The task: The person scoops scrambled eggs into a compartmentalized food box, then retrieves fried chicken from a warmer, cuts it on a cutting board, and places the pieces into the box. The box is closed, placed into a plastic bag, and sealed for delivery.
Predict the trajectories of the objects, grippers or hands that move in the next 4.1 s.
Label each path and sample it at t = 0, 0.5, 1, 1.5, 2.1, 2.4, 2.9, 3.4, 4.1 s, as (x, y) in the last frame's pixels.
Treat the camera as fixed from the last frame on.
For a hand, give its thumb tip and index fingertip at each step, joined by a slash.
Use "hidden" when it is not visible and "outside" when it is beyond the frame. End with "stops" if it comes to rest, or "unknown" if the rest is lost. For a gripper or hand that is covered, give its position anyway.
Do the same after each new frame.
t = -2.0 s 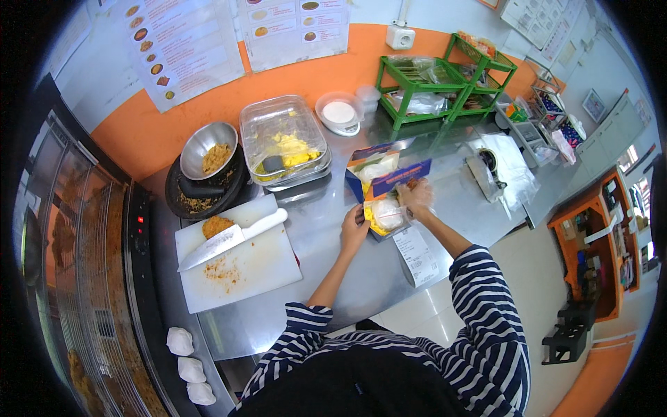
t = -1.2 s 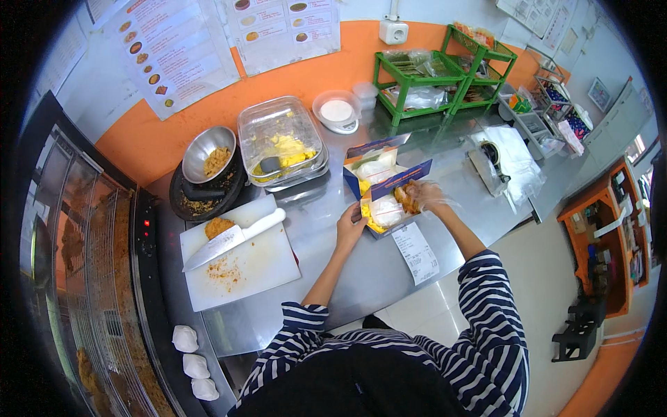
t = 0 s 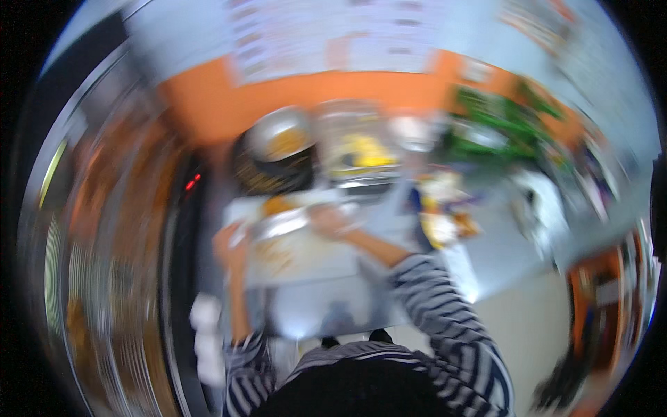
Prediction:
breaded fried chicken cutlet: (278, 205) (280, 212) (284, 219) (281, 235) stops
white-handled kitchen knife: (302, 219) (296, 200) (303, 218) (294, 235) (286, 230) (283, 235) (276, 226) (273, 237) (302, 232)
left hand: (246, 235)/(239, 228) (276, 227)/(258, 206) (283, 232)/(266, 224) (282, 188)/(267, 179) (278, 181)/(268, 163) (277, 182)/(267, 164) (267, 174)/(259, 156) (256, 188)/(246, 171) unknown
right hand: (316, 220)/(313, 215) (305, 212)/(307, 201) (323, 242)/(330, 233) (320, 256)/(326, 254) (309, 251)/(312, 248) (306, 259)/(312, 255) (292, 247)/(295, 238) (288, 253)/(294, 252) (328, 255)/(331, 253)

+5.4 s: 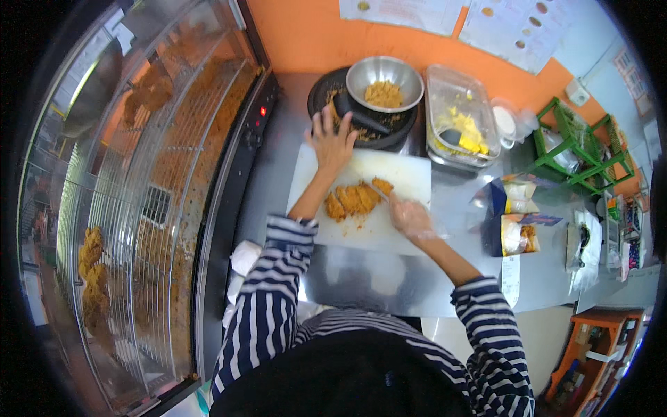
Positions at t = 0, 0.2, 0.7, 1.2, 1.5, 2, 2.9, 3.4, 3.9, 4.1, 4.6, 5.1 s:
breaded fried chicken cutlet: (357, 199) (357, 199) (345, 197) (368, 175) (420, 184) (546, 192) (525, 200) stops
white-handled kitchen knife: (381, 194) (374, 164) stops
left hand: (353, 135)/(344, 114) (338, 170)/(312, 149) (344, 218)/(335, 196) (312, 220)/(295, 201) (333, 202)/(327, 199) (500, 206)/(500, 200) (489, 207)/(489, 203) (496, 208)/(493, 200) (468, 244)/(471, 234) (352, 297)/(348, 287) (267, 366)/(255, 360) (229, 338)/(216, 342)
right hand: (393, 208)/(396, 198) (401, 183)/(406, 177) (347, 204)/(364, 179) (357, 184)/(364, 172) (416, 167)/(404, 165) (535, 189)/(527, 168) (517, 191)/(512, 184) (530, 188)/(529, 185) (450, 217)/(436, 209) (348, 282)/(337, 283) (255, 369)/(241, 355) (412, 316)/(408, 306)

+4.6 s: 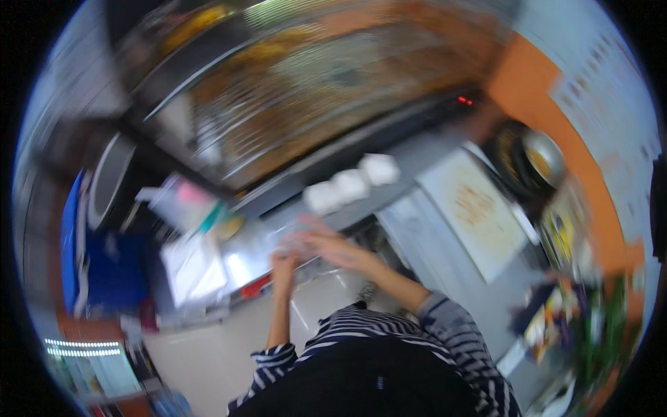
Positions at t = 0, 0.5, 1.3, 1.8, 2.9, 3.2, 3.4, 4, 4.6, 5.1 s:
left hand: (295, 254)/(289, 241) (275, 212)/(262, 205) (467, 339)/(469, 335) outside outside outside outside outside outside outside
right hand: (305, 238)/(299, 220) (445, 314)/(449, 304) (517, 414)/(522, 412) outside outside outside outside outside unknown

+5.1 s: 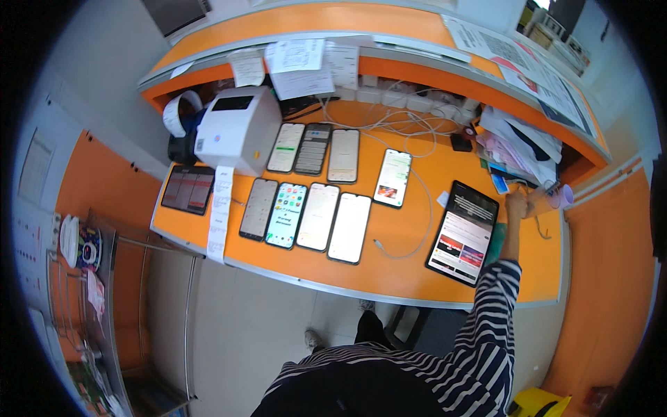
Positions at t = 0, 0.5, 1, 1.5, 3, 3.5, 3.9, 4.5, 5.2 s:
thin brown pencil: hidden (168, 398) outside outside hidden hidden hidden hidden hidden
left hand: (279, 371)/(283, 377) (262, 408)/(271, 413) outside outside outside unknown
right hand: (511, 194)/(513, 198) (247, 349)/(247, 351) outside outside outside outside outside stops

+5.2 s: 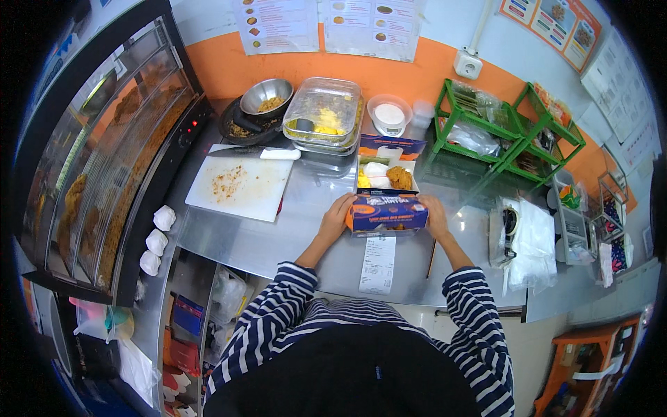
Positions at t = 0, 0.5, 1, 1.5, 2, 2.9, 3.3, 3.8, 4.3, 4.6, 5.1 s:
blue and orange food box: (387, 215) (386, 215) (389, 216) (382, 216) (381, 212) (381, 232) stops
blue and orange food box: (387, 173) (387, 173) (387, 173) (387, 173) (387, 173) (393, 171) (388, 209) stops
breaded fried chicken cutlet: (400, 177) (400, 177) (400, 177) (400, 177) (400, 177) (409, 168) (404, 207) (403, 206) hidden hidden hidden
left hand: (352, 213)/(354, 197) (357, 205)/(352, 181) (351, 214)/(356, 199) (361, 221)/(351, 209) (362, 226)/(351, 212) (355, 170)/(356, 173) (364, 194)/(347, 176) (359, 179)/(355, 162) (350, 216)/(358, 194) (366, 211)/(362, 190) (363, 211)/(363, 205)
right hand: (419, 211)/(419, 199) (422, 202)/(426, 187) (420, 210)/(418, 200) (408, 220)/(410, 208) (387, 241)/(382, 223) (430, 177)/(430, 186) (420, 199)/(436, 190) (425, 190)/(429, 176) (429, 220)/(425, 202) (394, 231)/(388, 217) (423, 209)/(420, 204)

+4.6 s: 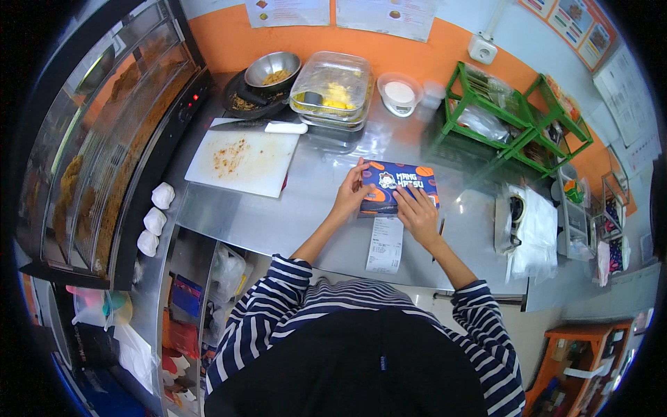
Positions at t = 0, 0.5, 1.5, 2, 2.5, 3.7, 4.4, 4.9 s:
blue and orange food box: (381, 214) (381, 214) (388, 201) (373, 180) (359, 179) stops
blue and orange food box: (398, 187) (396, 187) (391, 173) (377, 147) (378, 155) stops
white paper receipt: (385, 245) (385, 245) (387, 239) (390, 236) (394, 224) (369, 161) stops
left hand: (374, 188)/(371, 166) (371, 188)/(370, 182) (380, 250)/(360, 230) (385, 252)/(377, 241) (388, 242)/(385, 244) (365, 192)/(361, 202) (338, 216)/(341, 217) (526, 266)/(523, 263)
right hand: (402, 210)/(397, 195) (432, 189)/(429, 184) (395, 198)/(421, 198) (397, 183)/(409, 188) (396, 213)/(390, 213) (369, 129)/(379, 129) (500, 245)/(492, 244) (527, 255)/(528, 252)

